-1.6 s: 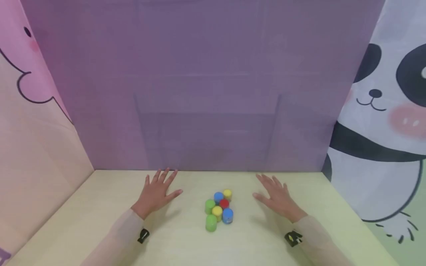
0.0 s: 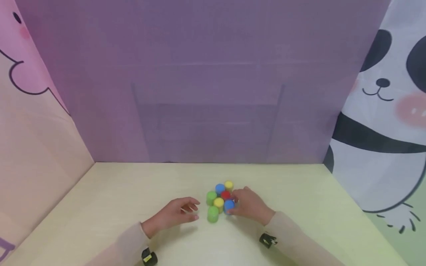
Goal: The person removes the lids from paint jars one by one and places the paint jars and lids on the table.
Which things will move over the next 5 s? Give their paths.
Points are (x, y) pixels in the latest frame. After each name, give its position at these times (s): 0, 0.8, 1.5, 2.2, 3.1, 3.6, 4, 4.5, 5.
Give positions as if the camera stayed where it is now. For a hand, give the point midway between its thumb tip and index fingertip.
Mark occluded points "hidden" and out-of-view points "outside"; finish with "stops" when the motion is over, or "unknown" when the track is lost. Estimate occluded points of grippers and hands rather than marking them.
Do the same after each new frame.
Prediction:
blue paint jar: (229, 208) (229, 213) (219, 239) stops
blue jar lid: (229, 204) (229, 208) (219, 234) stops
left hand: (200, 209) (208, 219) (214, 239) (220, 241) stops
right hand: (229, 207) (229, 211) (220, 237) (222, 242) (219, 242) (221, 240) stops

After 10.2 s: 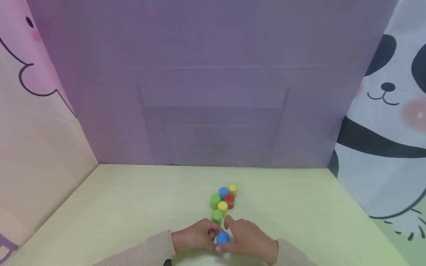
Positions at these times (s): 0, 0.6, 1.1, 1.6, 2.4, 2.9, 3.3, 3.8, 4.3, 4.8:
blue paint jar: (223, 241) (222, 241) (222, 243) (222, 241) (206, 225) (199, 206) (194, 196) (192, 191) stops
blue jar lid: (223, 237) (222, 237) (224, 235) (234, 220) (250, 197) stops
left hand: (225, 244) (224, 244) (225, 245) (225, 243) (210, 229) (203, 209) (199, 199) (195, 193) stops
right hand: (221, 241) (222, 243) (223, 239) (235, 222) (251, 198) (252, 195) (252, 195) (248, 194) (236, 204) (221, 214)

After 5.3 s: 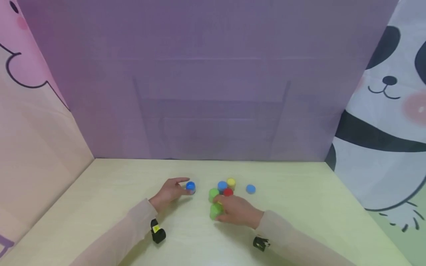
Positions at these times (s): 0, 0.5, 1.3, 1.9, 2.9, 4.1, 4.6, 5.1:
green paint jar with lid: (215, 212) (216, 212) (224, 231) (225, 240) (225, 239) (225, 242) stops
left hand: (193, 185) (196, 182) (219, 227) (225, 244) (227, 242) (226, 247) stops
right hand: (216, 210) (216, 211) (224, 230) (224, 242) stops

